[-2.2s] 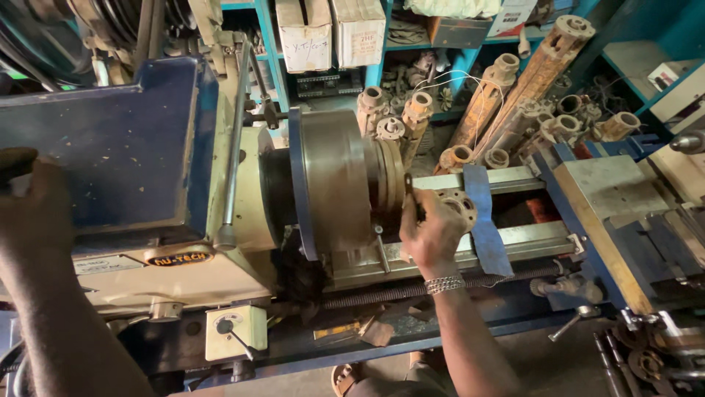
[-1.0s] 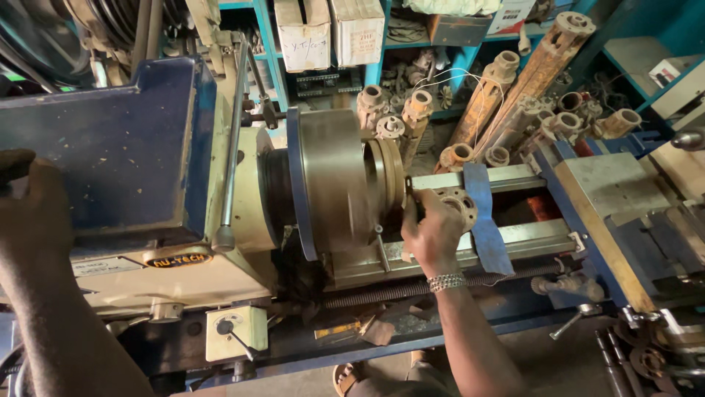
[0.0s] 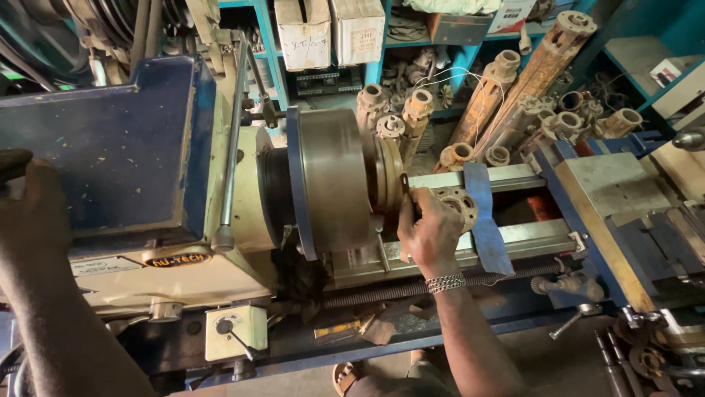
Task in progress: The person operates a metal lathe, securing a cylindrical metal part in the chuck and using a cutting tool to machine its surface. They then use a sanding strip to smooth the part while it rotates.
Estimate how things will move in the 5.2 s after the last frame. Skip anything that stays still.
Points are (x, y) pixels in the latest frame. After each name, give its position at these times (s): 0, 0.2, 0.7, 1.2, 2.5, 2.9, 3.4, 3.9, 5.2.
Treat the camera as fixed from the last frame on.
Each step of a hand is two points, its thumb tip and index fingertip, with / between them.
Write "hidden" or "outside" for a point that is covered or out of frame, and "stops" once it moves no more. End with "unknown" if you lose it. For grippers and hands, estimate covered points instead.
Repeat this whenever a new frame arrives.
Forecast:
flat metal hand file: (408, 198) (407, 199) (406, 201) (406, 207) (410, 208) (409, 208) (405, 236) (415, 212) (408, 204)
left hand: (37, 165)/(23, 157) (39, 168)/(26, 155) (39, 170)/(24, 155) (45, 164)/(32, 153) (44, 166)/(33, 156) (44, 170)/(33, 158) (45, 168)/(42, 162) (37, 178)/(33, 161) (40, 175)/(34, 156)
right hand: (405, 198)/(408, 197) (404, 198)/(407, 198) (404, 199)/(407, 198) (403, 206)/(408, 202) (406, 204)/(409, 203) (403, 203)/(409, 201) (399, 230)/(399, 221) (413, 203)/(417, 200) (404, 197)/(407, 197)

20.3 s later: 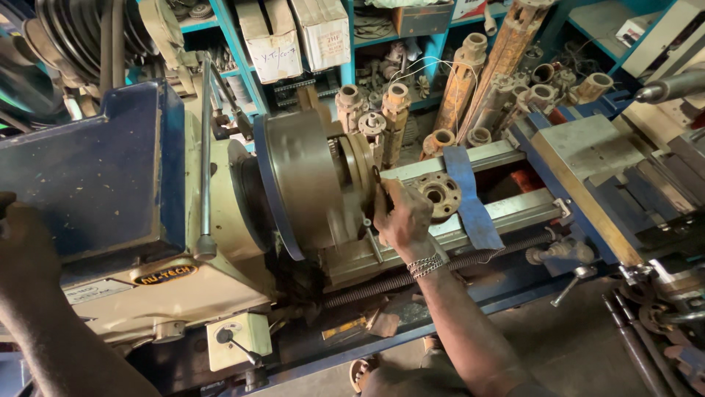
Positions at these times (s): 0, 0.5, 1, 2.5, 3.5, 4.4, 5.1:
left hand: (23, 214)/(14, 198) (24, 216)/(13, 198) (21, 217)/(11, 200) (25, 224)/(20, 207) (32, 227)/(24, 211) (40, 229)/(31, 215) (46, 233)/(35, 219)

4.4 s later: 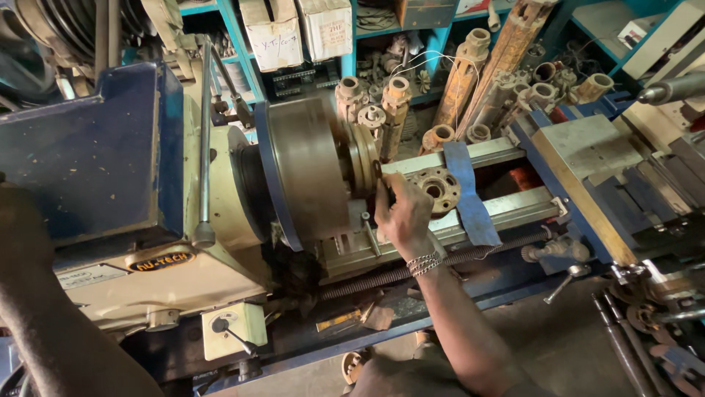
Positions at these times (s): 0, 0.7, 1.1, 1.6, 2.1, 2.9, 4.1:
flat metal hand file: (382, 187) (385, 194) (385, 192) (386, 193) (388, 189) (385, 189) (413, 215)
left hand: (34, 214)/(25, 199) (40, 218)/(29, 204) (43, 221)/(32, 207) (46, 222)/(34, 210) (50, 226)/(37, 213) unknown
right hand: (380, 182)/(384, 182) (383, 190)/(385, 190) (383, 190)/(385, 188) (381, 191)/(385, 189) (383, 187)/(388, 187) (380, 186)/(382, 186) (408, 228)/(415, 227)

